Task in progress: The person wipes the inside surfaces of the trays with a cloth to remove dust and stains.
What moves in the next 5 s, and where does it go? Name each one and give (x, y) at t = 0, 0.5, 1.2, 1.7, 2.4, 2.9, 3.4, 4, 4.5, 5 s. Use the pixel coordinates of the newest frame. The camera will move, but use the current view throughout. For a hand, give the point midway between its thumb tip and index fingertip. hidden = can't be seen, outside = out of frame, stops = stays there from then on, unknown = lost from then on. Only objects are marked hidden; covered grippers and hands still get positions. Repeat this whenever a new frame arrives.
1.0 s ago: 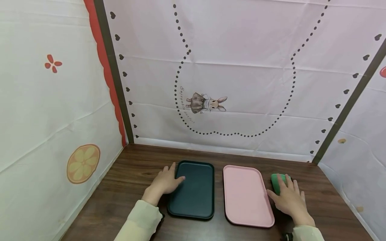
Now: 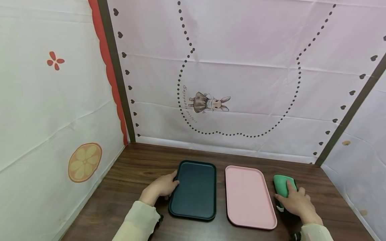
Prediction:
green cleaning cloth with black trim: (287, 193) (286, 192) (287, 191) (289, 190) (280, 184) (270, 180) (260, 178) (247, 177) (240, 178) (232, 180)
right hand: (273, 186) (271, 185) (275, 183) (277, 182) (269, 174) (259, 172) (249, 170) (236, 171) (229, 172) (221, 175)

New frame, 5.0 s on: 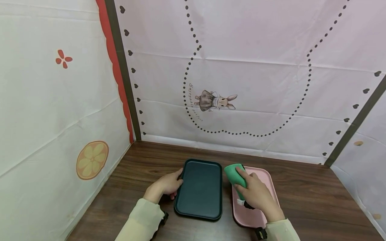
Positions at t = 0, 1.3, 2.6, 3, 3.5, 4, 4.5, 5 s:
green cleaning cloth with black trim: (239, 181) (220, 184) (212, 187) (211, 186) (210, 184) (209, 181) (209, 179) (209, 177)
right hand: (227, 175) (209, 179) (200, 186) (199, 185) (199, 183) (199, 180) (200, 177) (199, 175)

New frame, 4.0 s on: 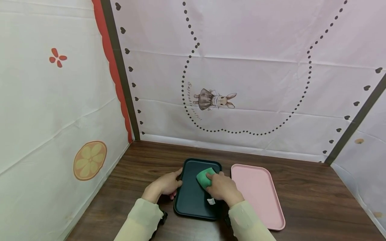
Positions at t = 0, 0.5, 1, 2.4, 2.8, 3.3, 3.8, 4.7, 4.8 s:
green cleaning cloth with black trim: (209, 181) (209, 179) (208, 176) (207, 172) (206, 170) (206, 169) (205, 169) (200, 169) (200, 169)
right hand: (198, 180) (199, 177) (199, 175) (197, 169) (196, 172) (195, 175) (193, 175) (189, 175) (188, 175)

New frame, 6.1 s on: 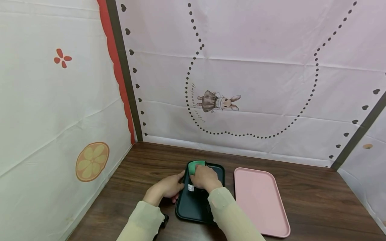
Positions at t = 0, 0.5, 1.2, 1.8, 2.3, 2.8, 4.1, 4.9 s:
green cleaning cloth with black trim: (197, 172) (196, 173) (195, 176) (195, 179) (194, 182) (194, 185) (194, 191) (194, 193)
right hand: (185, 173) (185, 172) (184, 176) (183, 179) (183, 182) (182, 185) (183, 192) (182, 194)

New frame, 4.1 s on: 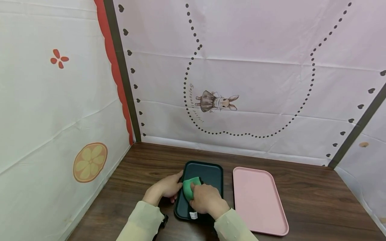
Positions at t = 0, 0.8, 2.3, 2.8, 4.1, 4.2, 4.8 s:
green cleaning cloth with black trim: (193, 191) (193, 193) (192, 197) (193, 197) (198, 200) (199, 200) (203, 201)
right hand: (182, 192) (181, 195) (180, 200) (181, 200) (187, 202) (188, 203) (193, 204)

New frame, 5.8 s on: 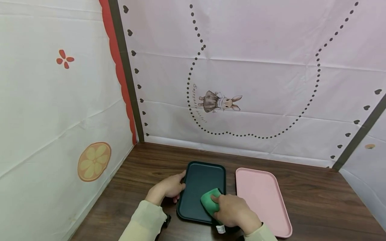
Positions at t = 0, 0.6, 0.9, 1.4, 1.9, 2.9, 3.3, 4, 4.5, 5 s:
green cleaning cloth with black trim: (213, 204) (215, 204) (215, 202) (215, 200) (215, 197) (215, 192) (215, 189) (215, 185) (215, 182) (216, 179)
right hand: (204, 204) (205, 204) (205, 203) (205, 200) (205, 197) (206, 191) (206, 188) (206, 184) (206, 181) (206, 178)

